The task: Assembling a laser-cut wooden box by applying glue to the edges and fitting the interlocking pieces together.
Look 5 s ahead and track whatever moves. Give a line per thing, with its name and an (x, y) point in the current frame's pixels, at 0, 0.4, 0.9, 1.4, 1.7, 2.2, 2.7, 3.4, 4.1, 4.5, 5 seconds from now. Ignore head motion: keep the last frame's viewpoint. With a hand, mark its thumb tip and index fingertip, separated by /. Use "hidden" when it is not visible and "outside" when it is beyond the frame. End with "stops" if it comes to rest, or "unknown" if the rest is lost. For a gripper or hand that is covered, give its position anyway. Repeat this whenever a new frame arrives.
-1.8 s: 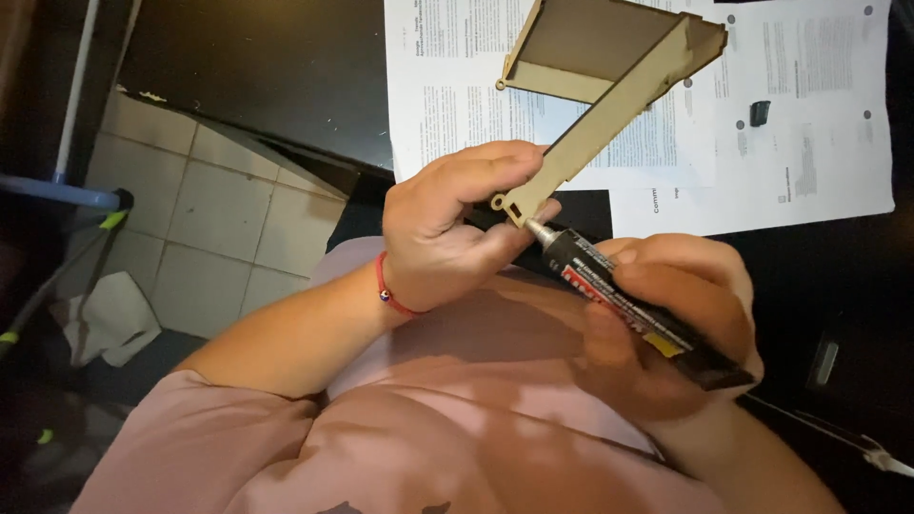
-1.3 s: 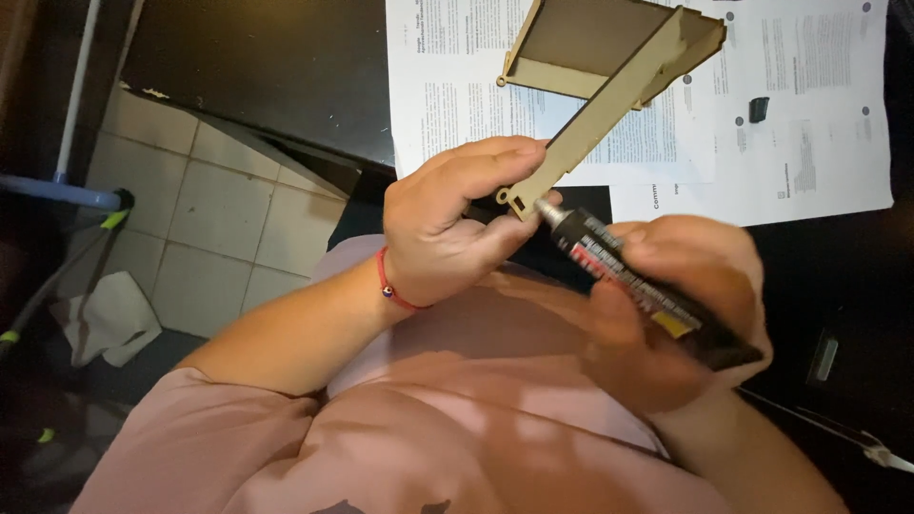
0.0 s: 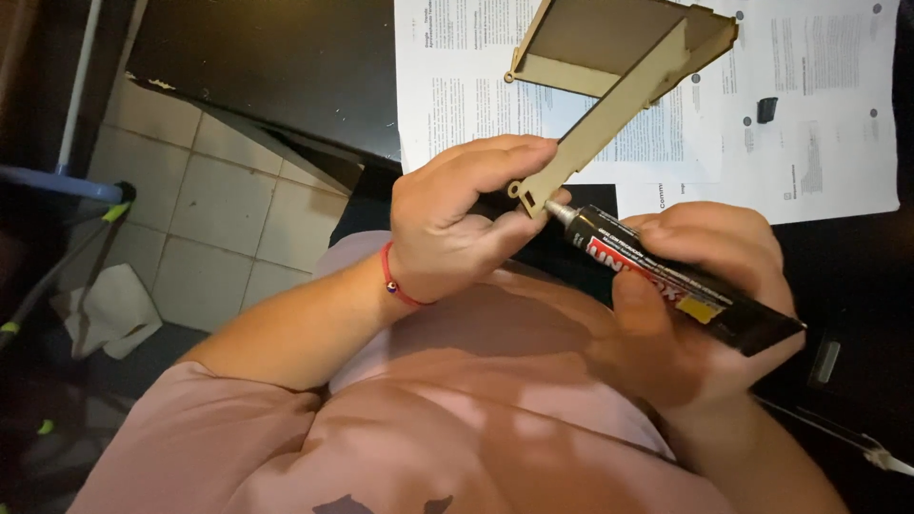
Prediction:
long notched wooden strip: (606, 119) (609, 122) (630, 156) (645, 176) (642, 174) (641, 176) (640, 177) (641, 177) (629, 156) (625, 187) (601, 93)
black glue tube: (671, 278) (683, 273) (736, 292) (694, 288) (690, 285) (681, 282) (683, 285) (691, 282) (800, 291) (780, 299) (749, 304)
left hand: (541, 201)/(540, 156) (547, 208)/(542, 157) (569, 209)/(566, 150) (563, 220)/(580, 170) (560, 220)/(578, 170) (562, 223)/(578, 171) (564, 223)/(578, 171) (570, 223)/(580, 170) (559, 213)/(554, 141) (555, 227)/(551, 167) (519, 141)/(506, 90)
right hand: (633, 270)/(651, 246) (641, 265)/(661, 237) (695, 292)/(725, 260) (652, 275)/(682, 247) (646, 275)/(675, 247) (638, 273)/(667, 245) (638, 275)/(671, 251) (647, 272)/(678, 246) (792, 285)/(832, 277) (731, 310)/(736, 288) (710, 302)/(747, 278)

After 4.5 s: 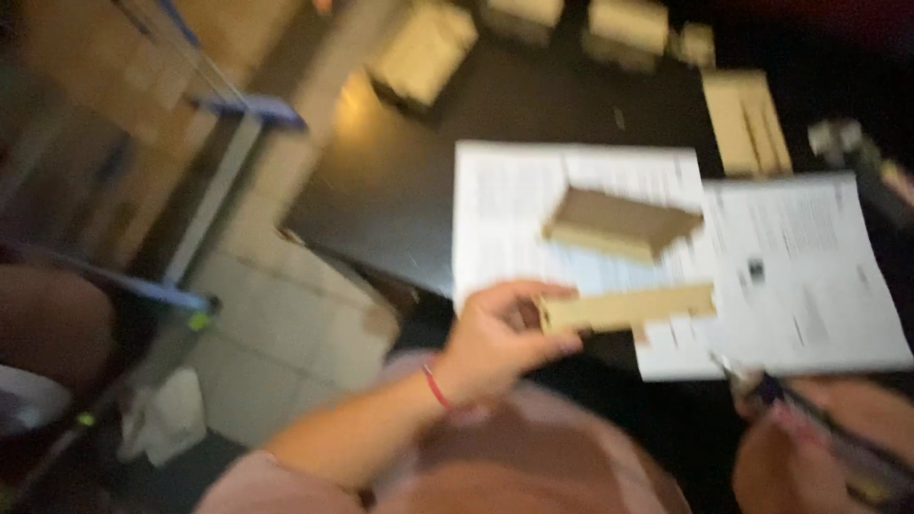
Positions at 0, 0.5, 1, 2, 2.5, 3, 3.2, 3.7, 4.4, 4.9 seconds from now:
long notched wooden strip: (628, 307) (602, 237) (640, 250) (648, 254) (647, 254) (646, 251) (646, 252) (655, 249) (639, 252) (636, 252)
black glue tube: (814, 420) (723, 403) (681, 386) (667, 376) (658, 376) (679, 374) (668, 374) (736, 370) (769, 346) (762, 345)
left hand: (573, 337)/(568, 289) (541, 271)/(531, 234) (579, 305)/(564, 253) (587, 313)/(571, 259) (587, 312)/(568, 261) (588, 313)/(568, 260) (585, 309)/(565, 262) (576, 285)/(574, 255) (568, 289)/(564, 253) (566, 290)/(562, 254)
right hand: (766, 429)/(767, 407) (691, 400)/(720, 382) (655, 383)/(681, 366) (643, 375)/(669, 358) (638, 379)/(663, 362) (652, 370)/(681, 357) (645, 370)/(671, 357) (715, 377)/(758, 362) (739, 336)/(779, 323) (735, 338)/(772, 324)

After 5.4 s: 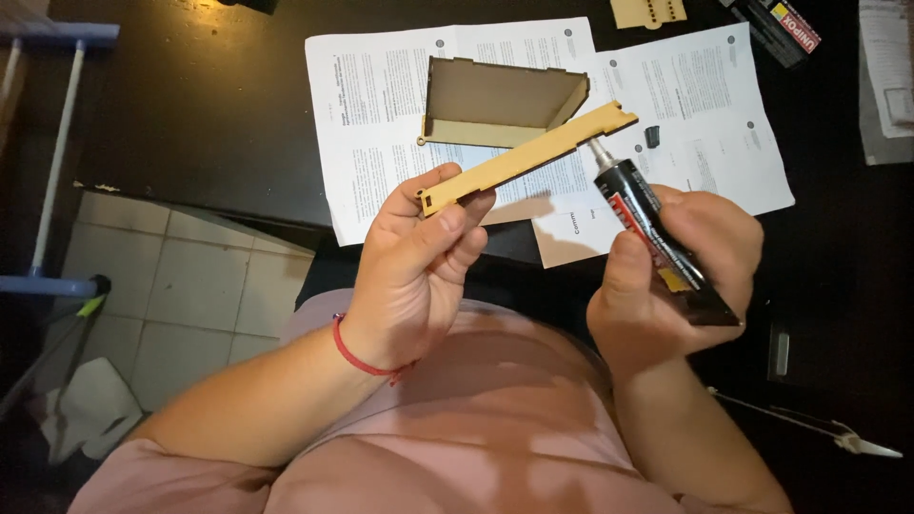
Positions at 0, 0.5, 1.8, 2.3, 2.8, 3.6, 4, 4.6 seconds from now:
long notched wooden strip: (527, 157) (528, 156) (512, 156) (454, 131) (386, 101) (510, 154) (508, 153) (515, 160)
black glue tube: (660, 238) (667, 238) hidden hidden hidden (643, 229) (642, 229) (650, 239)
left hand: (457, 214)/(451, 175) (456, 216)/(450, 175) (450, 204)/(442, 166) (59, 96)/(76, 43) (332, 187)/(302, 136) (420, 226)/(415, 171) (421, 229)/(413, 171) (431, 231)/(422, 176)
right hand: (634, 237)/(672, 213) (638, 236)/(677, 217) outside unknown

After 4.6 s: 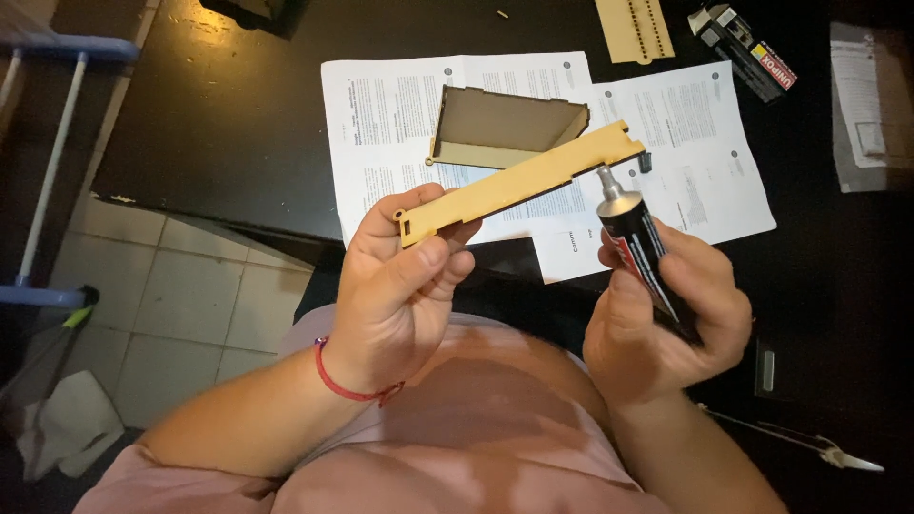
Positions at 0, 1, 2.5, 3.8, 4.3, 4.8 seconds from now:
long notched wooden strip: (520, 181) (521, 181) (379, 138) (513, 246) (545, 182) (563, 163)
black glue tube: (644, 257) (663, 253) (707, 179) hidden hidden hidden
left hand: (440, 246)/(431, 194) (442, 245)/(433, 195) (328, 203)/(294, 148) (445, 256)/(465, 191) (450, 211)/(431, 190) (395, 198)/(384, 194)
right hand: (630, 274)/(673, 272) (649, 263)/(689, 265) (717, 192)/(721, 171) (538, 244)/(547, 261) (558, 182)/(566, 195) (580, 165)/(577, 168)

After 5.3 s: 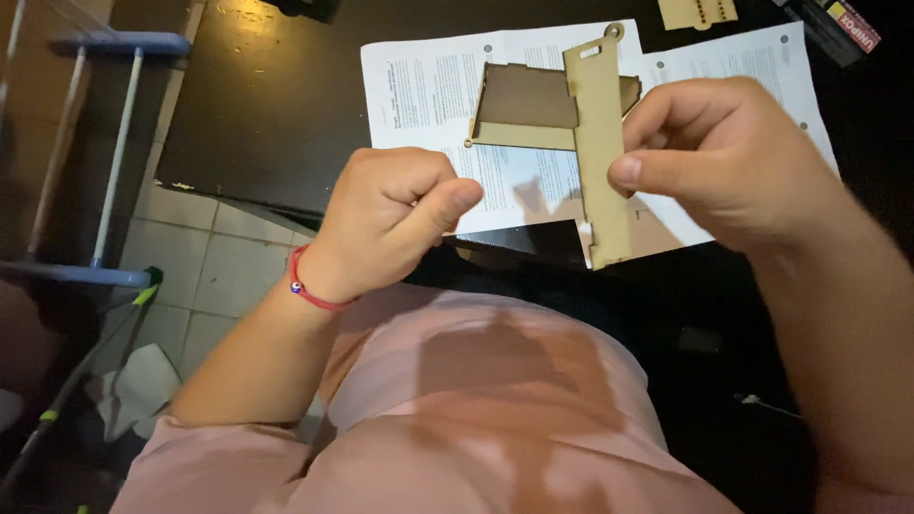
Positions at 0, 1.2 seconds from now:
long notched wooden strip: (601, 151) (576, 85)
left hand: (471, 182)/(438, 232) (457, 27)/(460, 32)
right hand: (610, 173)/(623, 164) (620, 84)/(602, 105)

